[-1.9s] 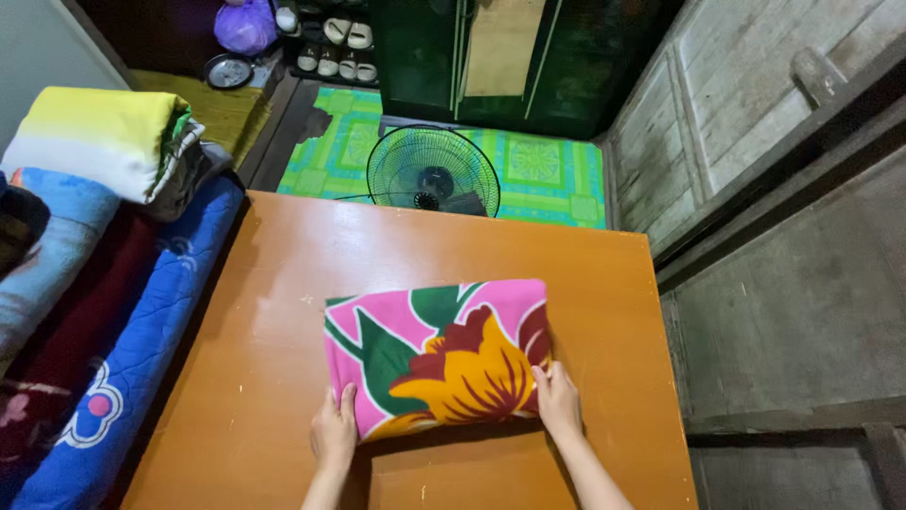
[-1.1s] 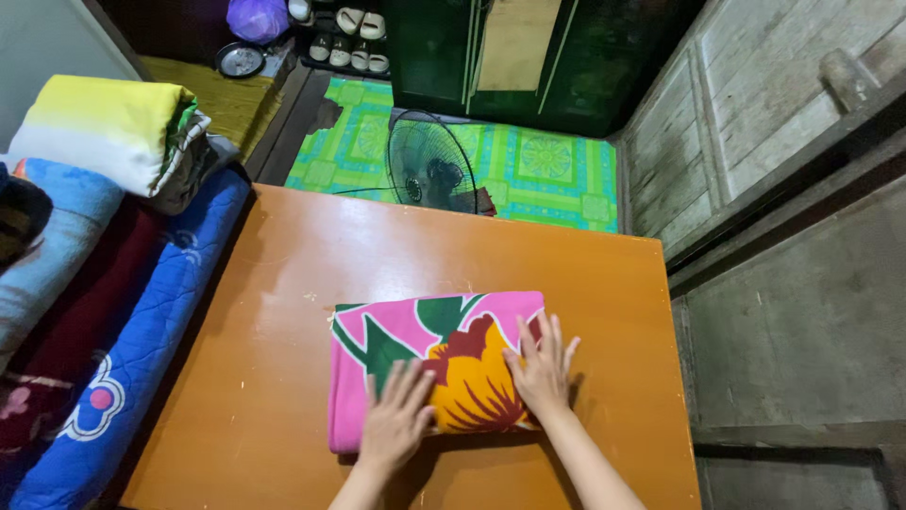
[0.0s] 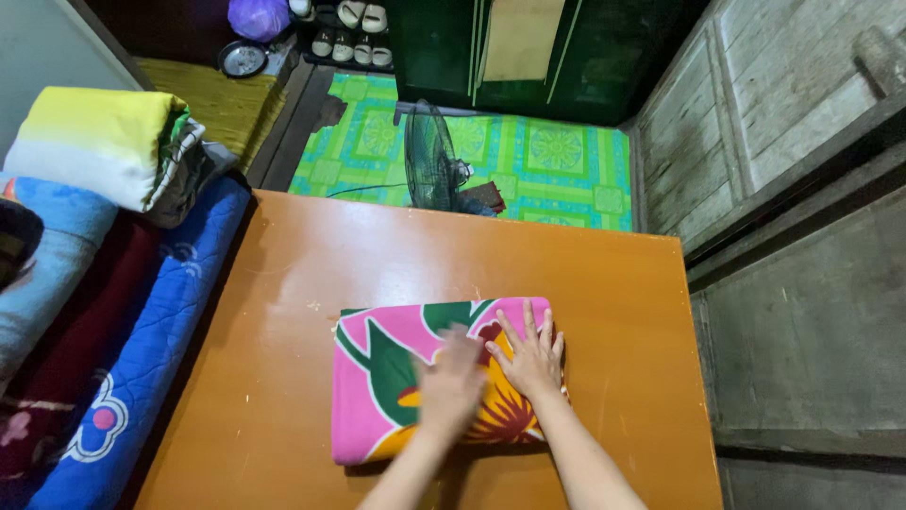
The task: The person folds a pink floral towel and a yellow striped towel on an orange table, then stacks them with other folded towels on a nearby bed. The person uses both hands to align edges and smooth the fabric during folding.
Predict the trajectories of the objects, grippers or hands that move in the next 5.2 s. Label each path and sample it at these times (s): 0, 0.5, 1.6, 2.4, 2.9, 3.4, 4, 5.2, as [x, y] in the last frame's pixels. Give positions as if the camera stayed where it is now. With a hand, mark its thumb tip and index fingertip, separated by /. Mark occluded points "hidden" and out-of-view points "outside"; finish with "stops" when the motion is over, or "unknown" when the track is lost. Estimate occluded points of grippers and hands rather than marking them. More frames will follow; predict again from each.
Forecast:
yellow and navy striped towel: [16, 241] [16, 241] [16, 241] [16, 241] [16, 241] [16, 241] [16, 241] outside
left hand: [479, 377]/[473, 341] [463, 409]/[449, 367] [363, 393]/[335, 374] [377, 412]/[344, 395] [317, 415]/[317, 422] [249, 386]/[245, 382] outside outside
right hand: [488, 348]/[499, 312] [486, 351]/[500, 314] [491, 376]/[509, 341] [494, 387]/[505, 345] [490, 388]/[503, 346] [430, 362]/[447, 324] [69, 227]/[95, 187] [58, 229]/[72, 191]

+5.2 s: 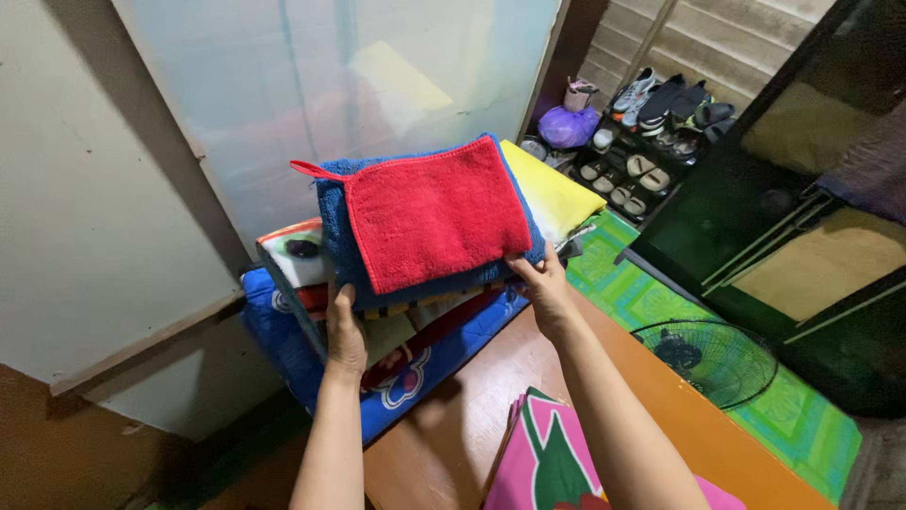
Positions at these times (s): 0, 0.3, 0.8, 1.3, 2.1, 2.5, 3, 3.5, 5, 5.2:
pink floral towel: [555, 465] [555, 465] [555, 465] [555, 465] [555, 465] outside [519, 460] [533, 471] [411, 237] [412, 242]
red and blue folded towel bundle: [429, 221] [493, 272] [620, 468] outside outside stops
yellow and navy striped towel: [418, 302] [455, 359] [506, 438] outside outside stops
left hand: [345, 287]/[348, 258] [393, 338]/[390, 297] [546, 509]/[527, 468] outside outside outside/[530, 466] [477, 481]/[433, 466] [485, 490]/[483, 490] [335, 303]/[324, 275] [335, 309]/[326, 280]
right hand: [511, 259]/[524, 237] [574, 322]/[581, 294] outside/[706, 491] outside outside outside outside/[688, 500] [642, 508]/[630, 500] [512, 236]/[528, 233] [506, 222]/[559, 213]

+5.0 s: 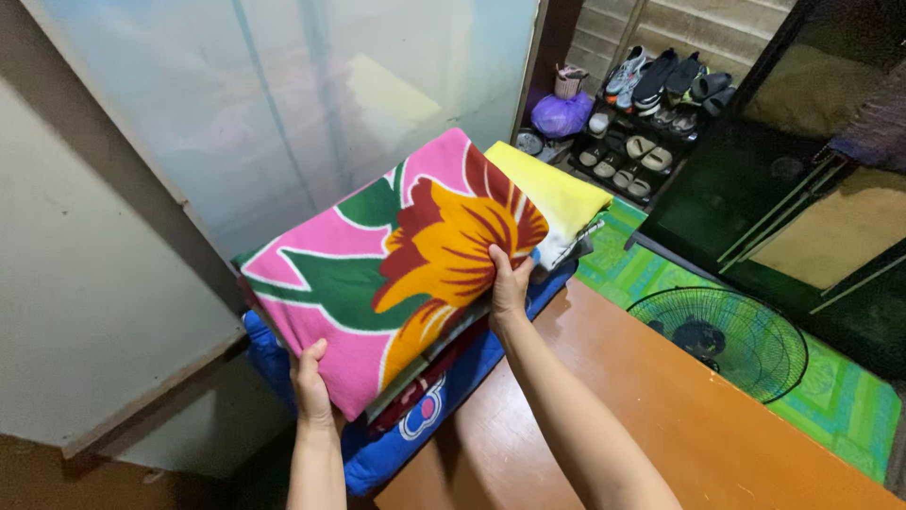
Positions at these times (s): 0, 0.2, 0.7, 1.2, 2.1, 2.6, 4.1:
red and blue folded towel bundle: outside outside outside outside outside outside [788, 454]
left hand: [319, 347]/[306, 317] [320, 352]/[309, 322] [335, 293]/[265, 258] [388, 263]/[361, 231] unknown
right hand: [495, 249]/[513, 241] [486, 236]/[539, 218] [445, 233]/[459, 203] [436, 224]/[455, 194] [504, 412]/[502, 377] outside outside/[872, 471]

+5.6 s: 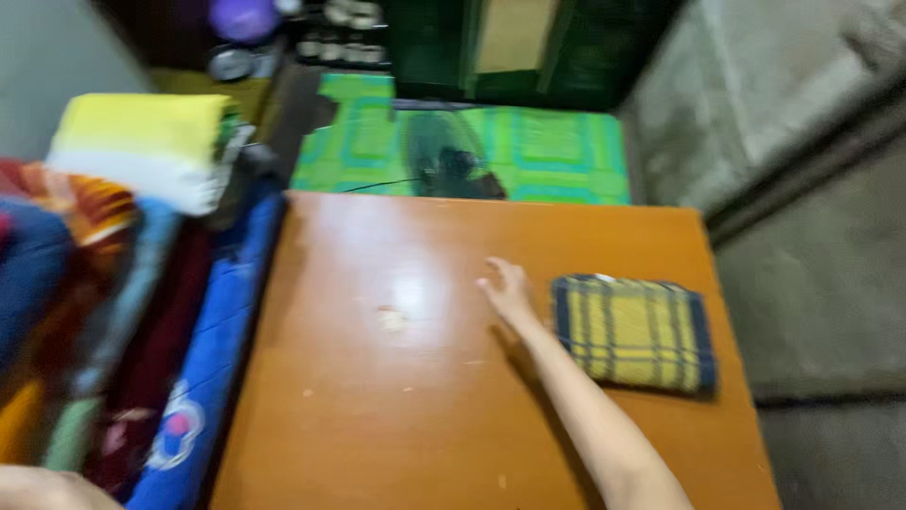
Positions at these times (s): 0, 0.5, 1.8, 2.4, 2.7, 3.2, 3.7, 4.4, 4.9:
yellow and navy striped towel: [633, 334] [642, 334] [518, 350] [499, 362] [503, 350] [514, 342] [544, 368] [478, 353] [477, 352]
right hand: [479, 283]/[489, 261] [682, 350]/[713, 334] [605, 366]/[608, 336] [582, 359]/[574, 349] [725, 284]/[701, 283] [685, 327]/[664, 335] outside [646, 365]/[663, 346] [684, 396]/[706, 386]

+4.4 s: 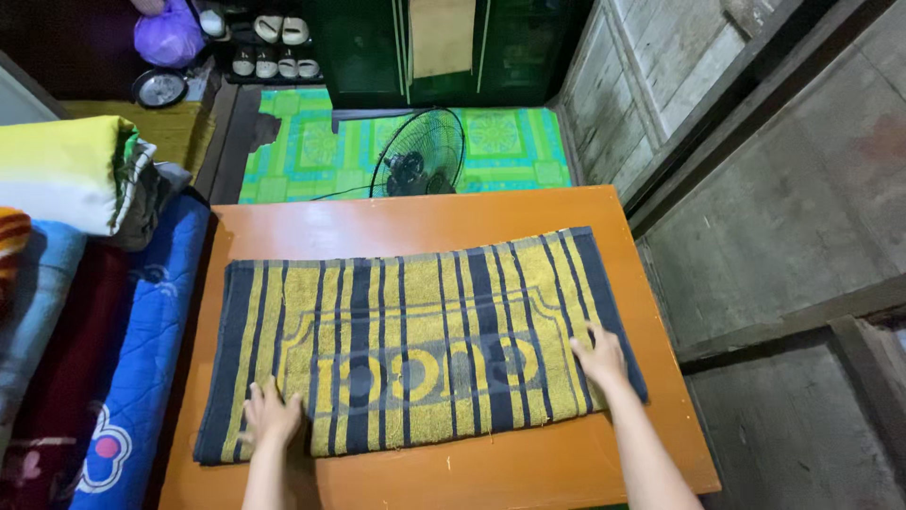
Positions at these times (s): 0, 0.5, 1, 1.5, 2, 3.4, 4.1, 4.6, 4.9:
yellow and navy striped towel: [418, 347] [418, 346] [419, 353] [419, 353] [421, 343] [417, 352] [421, 359] [429, 358] [424, 367]
left hand: [303, 384]/[269, 366] [263, 413]/[227, 403] [285, 387]/[263, 365] [365, 299]/[372, 276] [359, 279]/[365, 262] [355, 349]/[361, 340] [279, 357]/[278, 351] [232, 397]/[229, 391] [277, 395]/[260, 387]
right hand: [573, 338]/[589, 319] [611, 363]/[631, 352] [577, 338]/[587, 316] [515, 285]/[509, 261] [511, 258]/[499, 246] [524, 274]/[512, 266] [593, 367]/[591, 352] [608, 366]/[600, 353] [615, 340]/[616, 331]

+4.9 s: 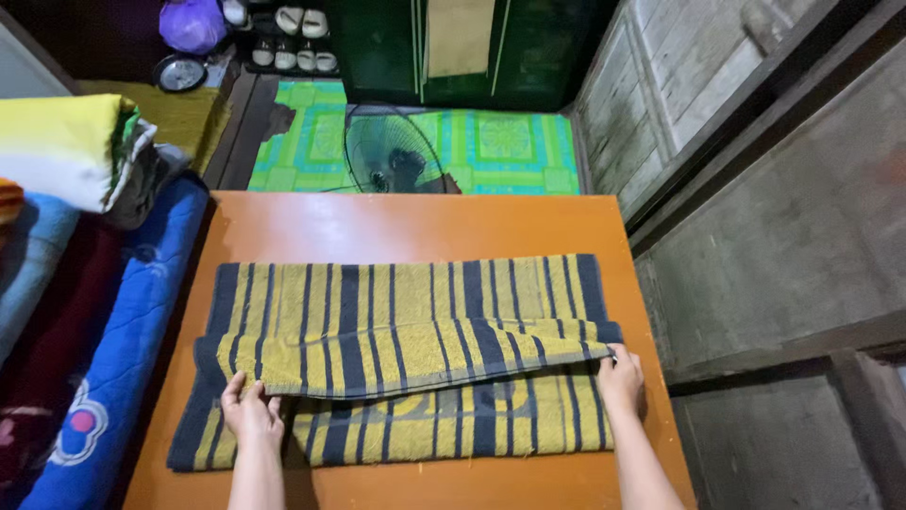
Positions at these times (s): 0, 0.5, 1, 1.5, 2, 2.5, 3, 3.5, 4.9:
yellow and navy striped towel: [411, 363] [433, 248] [422, 328] [419, 336] [428, 347] [430, 350] [430, 330] [411, 191] [443, 367]
left hand: [259, 379]/[242, 369] [174, 213]/[136, 185] [269, 433]/[251, 416] [248, 444]/[226, 421] [256, 449]/[232, 443] [270, 431]/[279, 430] [267, 378]/[283, 369] [38, 228]/[67, 179] [194, 467]/[190, 464]
right hand: [606, 352]/[608, 343] [705, 168]/[682, 150] [628, 380]/[626, 366] [638, 425]/[637, 414] [642, 436]/[648, 419] [648, 418]/[644, 399] [623, 332]/[605, 321] [765, 152]/[738, 126] [707, 372]/[712, 367]

